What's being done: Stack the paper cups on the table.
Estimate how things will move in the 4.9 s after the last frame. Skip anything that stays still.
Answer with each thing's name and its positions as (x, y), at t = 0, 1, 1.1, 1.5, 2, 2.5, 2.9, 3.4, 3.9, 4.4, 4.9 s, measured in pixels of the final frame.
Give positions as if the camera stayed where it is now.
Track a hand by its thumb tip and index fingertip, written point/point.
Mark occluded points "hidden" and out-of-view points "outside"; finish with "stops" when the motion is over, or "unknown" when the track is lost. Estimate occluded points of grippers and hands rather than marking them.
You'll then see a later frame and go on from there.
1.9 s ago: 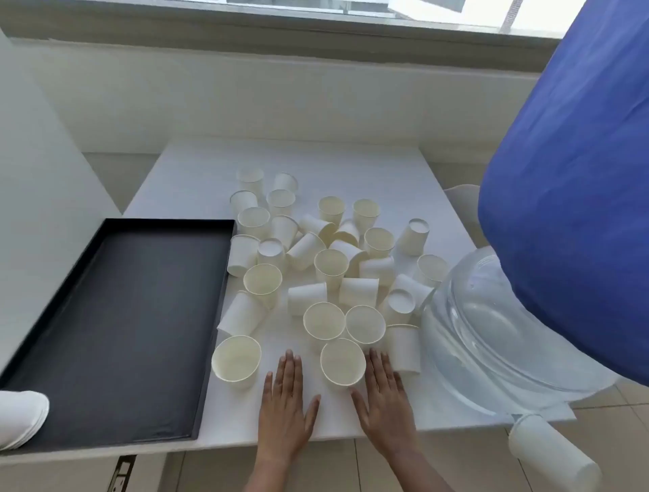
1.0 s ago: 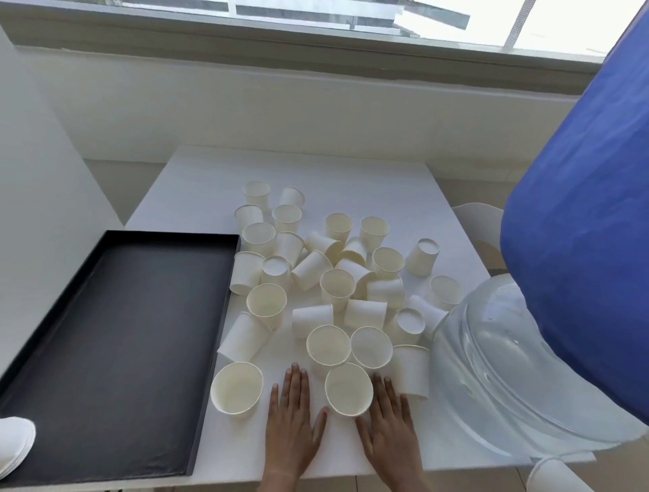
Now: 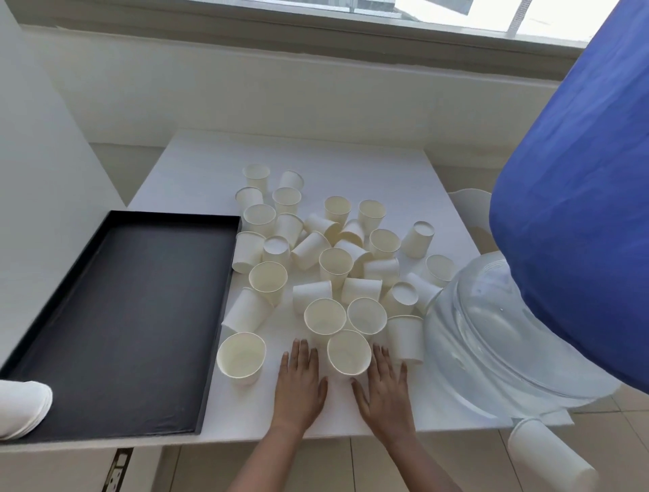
white paper cup: (349, 354) (376, 337) (374, 328) (342, 320) (303, 308) (313, 305) (323, 309) (315, 320) (300, 313) (296, 318) (305, 321)
white paper cup: (366, 318) (366, 318) (366, 318) (366, 318) (366, 318) (381, 300) (365, 281) (325, 299) (300, 294) (296, 297) (295, 303)
white paper cup: (324, 320) (324, 320) (324, 320) (324, 320) (324, 320) (324, 320) (324, 320) (324, 320) (324, 320) (360, 304) (322, 285)
left hand: (326, 394)/(309, 372) (357, 345)/(353, 327) (368, 343)/(354, 313) (362, 339)/(318, 292) (324, 321)/(279, 286) (330, 321)/(292, 277) (336, 327)/(298, 273) (331, 323)/(295, 271) (318, 316)/(271, 273) (314, 320)/(268, 275) (332, 322)/(284, 275)
right hand: (363, 366)/(372, 372) (350, 348)/(387, 324) (348, 336)/(385, 316) (328, 344)/(360, 308) (376, 344)/(378, 321) (383, 311)/(385, 308) (364, 288)/(373, 294) (319, 321)/(328, 298) (318, 345)/(326, 320) (353, 307)/(372, 324) (312, 303)/(331, 305)

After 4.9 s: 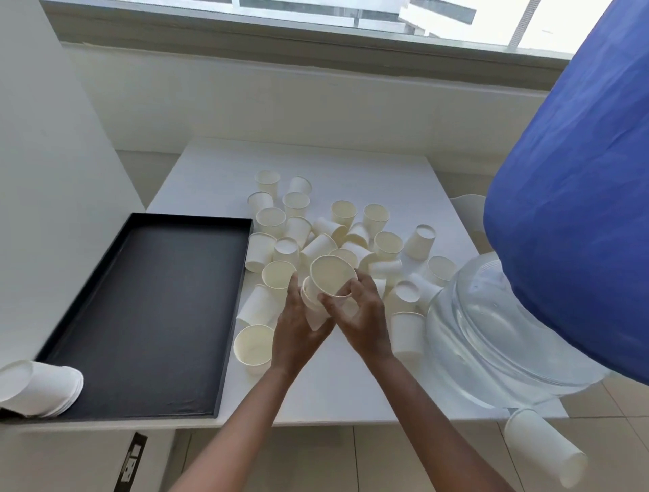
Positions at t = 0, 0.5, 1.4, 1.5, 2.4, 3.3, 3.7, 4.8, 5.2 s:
white paper cup: (314, 312) (316, 315) (332, 327) (332, 330) (327, 332) (322, 337) (324, 340) (326, 337) (322, 327)
white paper cup: (332, 278) (316, 293) (327, 315) (329, 319) hidden hidden hidden hidden hidden
white paper cup: (253, 349) (253, 349) (264, 336) (273, 327) (320, 312) (316, 321) (319, 325) (334, 319) hidden
white paper cup: (258, 306) (258, 306) (258, 306) (258, 306) (258, 306) (258, 306) (269, 304) (314, 287) (311, 302)
left hand: (339, 314)/(295, 271) (333, 322)/(292, 273) (282, 339)/(248, 323) (288, 328)/(254, 309) (338, 317)/(313, 282) (265, 320)/(246, 297) (278, 324)/(243, 290) (337, 317)/(306, 277) (305, 284)/(289, 280)
right hand: (321, 296)/(339, 298) (300, 316)/(340, 266) (313, 338)/(338, 307) (315, 341)/(340, 311) (300, 340)/(321, 302) (306, 348)/(329, 312) (309, 353)/(330, 316) (304, 335)/(332, 309) (301, 333)/(329, 302)

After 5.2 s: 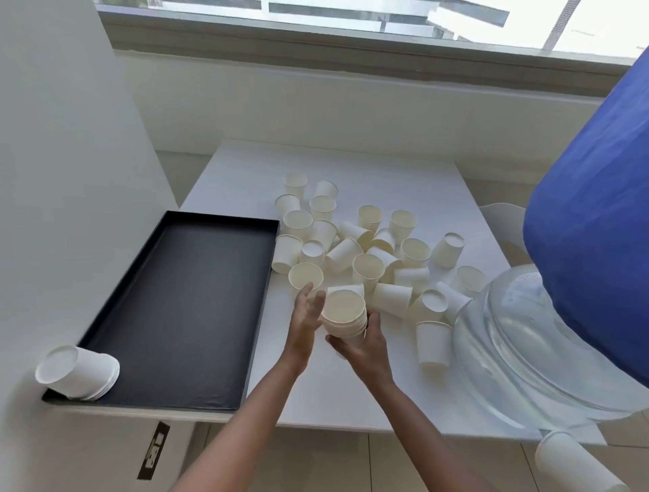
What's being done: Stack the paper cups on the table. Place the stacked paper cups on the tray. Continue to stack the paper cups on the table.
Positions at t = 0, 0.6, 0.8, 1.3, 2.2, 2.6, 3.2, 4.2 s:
white paper cup: (348, 332) (332, 301) (316, 294) (283, 296) (135, 299) (103, 316) (120, 323) (101, 319)
white paper cup: (343, 307) (300, 302) (283, 306) (240, 331) hidden hidden hidden hidden
left hand: (335, 289)/(317, 283) (296, 300)/(301, 296) (282, 299)/(282, 290) (247, 315)/(256, 298) (80, 299)/(82, 280) (66, 302)/(84, 285) (103, 300)/(94, 288) (270, 294)/(262, 267)
right hand: (327, 337)/(355, 308) (328, 317)/(347, 289) (323, 300)/(312, 305) (267, 301)/(265, 306) (104, 319)/(139, 289) (83, 341)/(104, 303) (146, 315)/(141, 294) (306, 290)/(306, 294)

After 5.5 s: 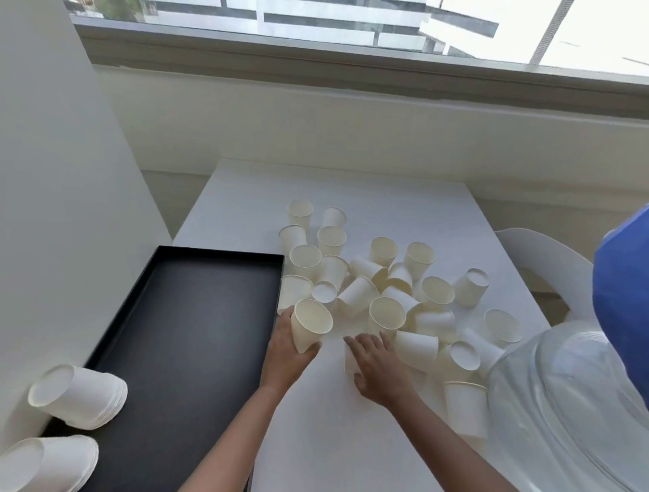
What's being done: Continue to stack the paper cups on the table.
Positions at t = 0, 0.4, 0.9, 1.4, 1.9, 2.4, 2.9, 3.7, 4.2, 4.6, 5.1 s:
white paper cup: (310, 323) (304, 326) (307, 340) (305, 336) (300, 300) (322, 322) (305, 315) (303, 323) (309, 331) hidden hidden
white paper cup: (353, 357) (360, 340) (338, 326) (342, 333) (334, 342) (339, 350) (315, 341) (305, 345) (313, 349) (320, 351) (319, 359)
white paper cup: (386, 317) (386, 317) (386, 317) (386, 317) (386, 317) (386, 317) (380, 311) (373, 296) (325, 316) (325, 328) (323, 334)
left hand: (319, 343)/(298, 307) (309, 346)/(288, 310) (311, 356)/(304, 317) (303, 350)/(302, 313) (331, 316)/(314, 290) (345, 347)/(315, 303) (332, 343)/(290, 303) (323, 352)/(295, 314) (331, 355)/(301, 306) (336, 356)/(305, 307) (332, 367)/(307, 318)
right hand: (358, 369)/(346, 330) (351, 329)/(371, 303) (351, 314)/(347, 300) (349, 317)/(355, 303) (347, 333)/(328, 337) (344, 331)/(323, 332) (379, 329)/(381, 312) (383, 305)/(381, 303) (329, 335)/(330, 335) (346, 344)/(345, 321) (410, 358)/(404, 329)

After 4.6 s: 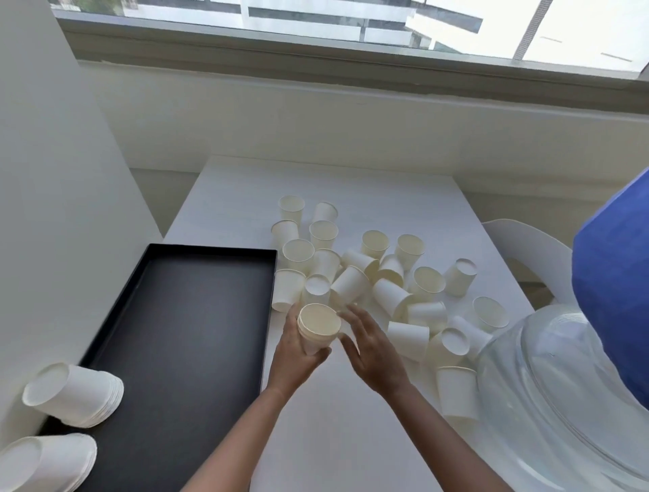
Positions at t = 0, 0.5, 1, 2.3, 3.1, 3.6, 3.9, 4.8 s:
white paper cup: (315, 343) (314, 350) (312, 353) (312, 352) (322, 351) (325, 353) (342, 363) (341, 360)
white paper cup: (319, 321) (318, 329) (317, 334) (316, 330) hidden hidden hidden hidden
white paper cup: (408, 340) (399, 343) (386, 315) (351, 311) (332, 327) (338, 328) (356, 341) (344, 337)
white paper cup: (457, 392) (457, 392) (457, 392) (457, 392) (457, 392) (457, 392) (454, 390) (377, 331)
left hand: (331, 347)/(299, 300) (328, 358)/(302, 311) (325, 362)/(300, 315) (320, 356)/(302, 310) (342, 357)/(315, 304) (337, 362)/(317, 312) (353, 372)/(331, 318) (369, 365)/(336, 312)
right hand: (341, 334)/(340, 313) (404, 347)/(397, 319) (373, 316)/(389, 290) (330, 314)/(358, 287) (326, 359)/(344, 311) (431, 387)/(460, 358) (433, 397)/(469, 370) (345, 332)/(378, 311)

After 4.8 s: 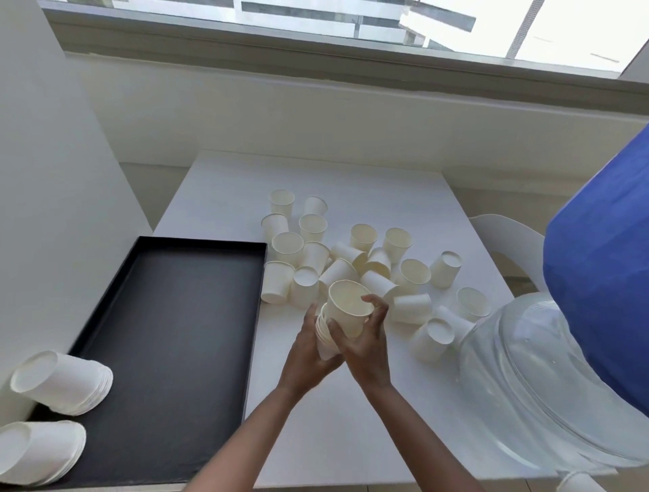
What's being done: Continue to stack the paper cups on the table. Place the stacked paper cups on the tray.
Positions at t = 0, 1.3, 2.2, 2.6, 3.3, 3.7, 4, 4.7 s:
white paper cup: (327, 347) (257, 323) (113, 371) (116, 379) stops
white paper cup: (349, 306) (193, 351) hidden hidden hidden hidden hidden hidden
left hand: (353, 352)/(322, 302) (197, 306)/(199, 311) (46, 341)/(48, 350) (71, 365)/(52, 359) (251, 319)/(236, 286) (310, 329)/(298, 296) (327, 333)/(315, 301) (326, 333)/(316, 303)
right hand: (329, 319)/(361, 298) (246, 319)/(249, 326) (100, 392)/(114, 347) (126, 399)/(134, 337) (306, 304)/(311, 281) (387, 319)/(392, 298) (417, 336)/(428, 317) (421, 338)/(432, 323)

